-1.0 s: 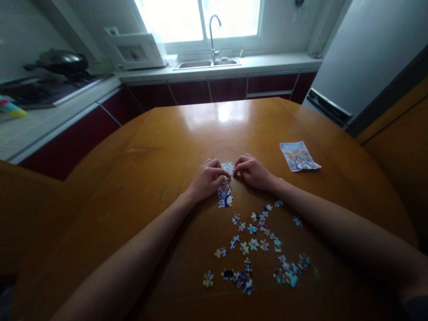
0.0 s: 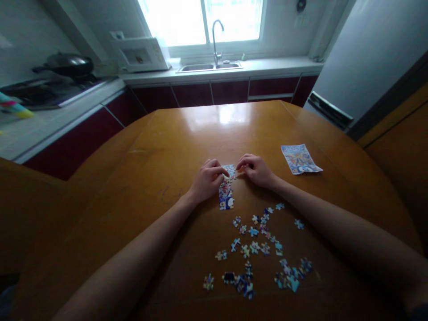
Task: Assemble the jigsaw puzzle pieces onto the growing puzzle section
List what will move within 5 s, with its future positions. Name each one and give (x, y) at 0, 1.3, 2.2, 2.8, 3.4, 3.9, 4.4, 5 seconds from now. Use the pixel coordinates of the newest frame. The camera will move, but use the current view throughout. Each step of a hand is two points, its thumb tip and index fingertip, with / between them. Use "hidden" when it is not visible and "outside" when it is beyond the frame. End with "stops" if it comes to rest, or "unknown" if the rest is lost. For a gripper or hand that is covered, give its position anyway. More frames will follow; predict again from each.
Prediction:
yellowish multicolored puzzle piece: (209, 282) hidden (234, 174) (233, 174) (231, 176) (231, 181) stops
left hand: (221, 175)/(228, 178) (222, 176)/(229, 178) (231, 177)/(231, 173) (231, 177)/(231, 174) (223, 171)/(228, 177) (225, 173)/(228, 183) stops
right hand: (245, 167)/(238, 172) (211, 293)/(215, 286) (236, 177)/(234, 174) (235, 177)/(234, 171) (237, 178)/(236, 179) (237, 183)/(236, 186) (239, 183)/(234, 186) (240, 177)/(236, 182)

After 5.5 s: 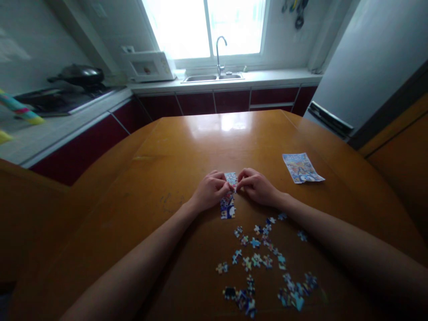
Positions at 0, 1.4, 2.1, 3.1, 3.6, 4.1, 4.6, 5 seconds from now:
dark blue patterned puzzle piece: (250, 282) (250, 282) (250, 282) (250, 282) (250, 282) (250, 282) (244, 235) (241, 207)
right hand: (243, 187)/(237, 193) (243, 187)/(237, 193) (243, 183)/(237, 188) (242, 185)/(238, 189) (243, 186)/(237, 192) (246, 178)/(239, 181) (250, 287)/(252, 290) (252, 282)/(254, 286)

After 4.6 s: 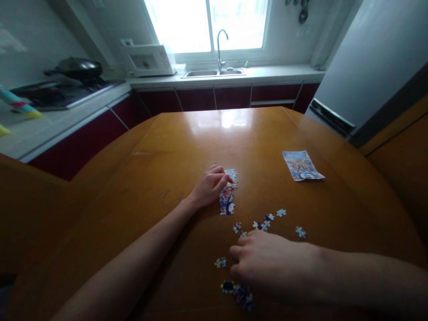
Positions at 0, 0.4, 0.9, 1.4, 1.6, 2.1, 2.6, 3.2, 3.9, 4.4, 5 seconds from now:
dark blue patterned puzzle piece: (243, 231) (240, 203) (237, 176) (235, 179) (235, 179) (235, 180) (236, 184) (233, 188) stops
left hand: (229, 176)/(233, 184) (229, 176)/(233, 185) (229, 180)/(231, 174) (232, 182)/(231, 180) (231, 182)/(230, 179) (231, 182)/(231, 180) (225, 180)/(230, 181) (226, 186)/(229, 194) (226, 186)/(229, 193) (227, 187)/(232, 193) (228, 188)/(233, 194)
right hand: (248, 281)/(250, 284) (250, 277)/(251, 280) (241, 177)/(239, 175) (239, 181)/(236, 179) (239, 181)/(236, 179) (238, 183)/(237, 179) (242, 186)/(240, 188) (240, 192)/(237, 196) (239, 191)/(236, 194) (245, 184)/(238, 191) (243, 186)/(237, 193)

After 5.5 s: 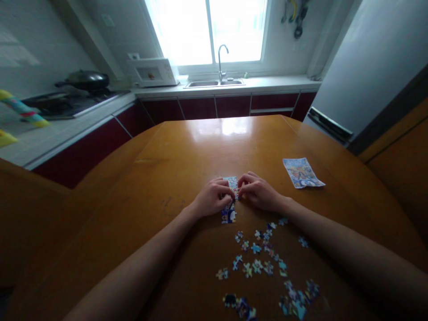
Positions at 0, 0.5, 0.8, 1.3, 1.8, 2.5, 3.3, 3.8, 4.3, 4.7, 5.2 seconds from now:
right hand: (246, 193)/(239, 200) (247, 192)/(239, 199) (245, 194)/(240, 202) (246, 193)/(239, 201) (246, 193)/(239, 201) (245, 193)/(239, 201) (245, 195)/(239, 200) (241, 237)/(243, 235) (243, 247)/(246, 249) (242, 248)/(246, 251) (241, 247)/(244, 254)

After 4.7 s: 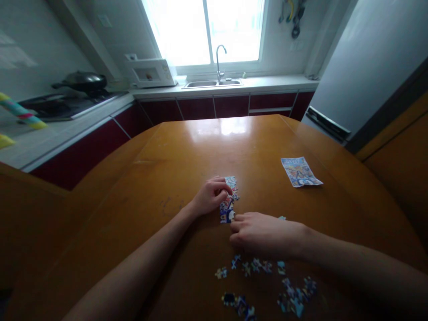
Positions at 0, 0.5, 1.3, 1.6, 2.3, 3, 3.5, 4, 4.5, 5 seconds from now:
left hand: (224, 192)/(231, 198) (224, 191)/(232, 196) (232, 190)/(232, 190) (232, 189)/(231, 189) (232, 187)/(231, 188) (234, 190)/(232, 185) (232, 190)/(231, 186) stops
right hand: (241, 247)/(245, 250) (239, 246)/(242, 254) (237, 187)/(235, 183) (238, 188)/(235, 186) (235, 190)/(234, 186) (237, 188)/(236, 183) (235, 191)/(235, 185) (238, 188)/(237, 186) (238, 192)/(236, 191) (238, 192)/(236, 193)

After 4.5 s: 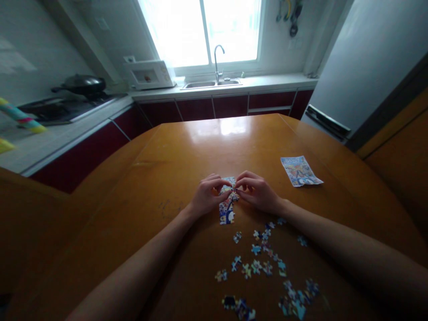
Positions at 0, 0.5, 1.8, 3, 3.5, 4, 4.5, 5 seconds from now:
pale pastel puzzle piece: (234, 188) (234, 190) (236, 194) (232, 201) stops
left hand: (231, 191)/(231, 188) (231, 191)/(232, 189) (222, 191)/(230, 199) (224, 195)/(230, 205) (224, 196)/(230, 204) (226, 197)/(234, 205) stops
right hand: (237, 193)/(235, 192) (237, 193)/(235, 194) (240, 192)/(239, 194) (239, 205)/(236, 209) (241, 205)/(238, 210) (240, 206)/(237, 209) (243, 201)/(239, 206) (242, 200)/(239, 206)

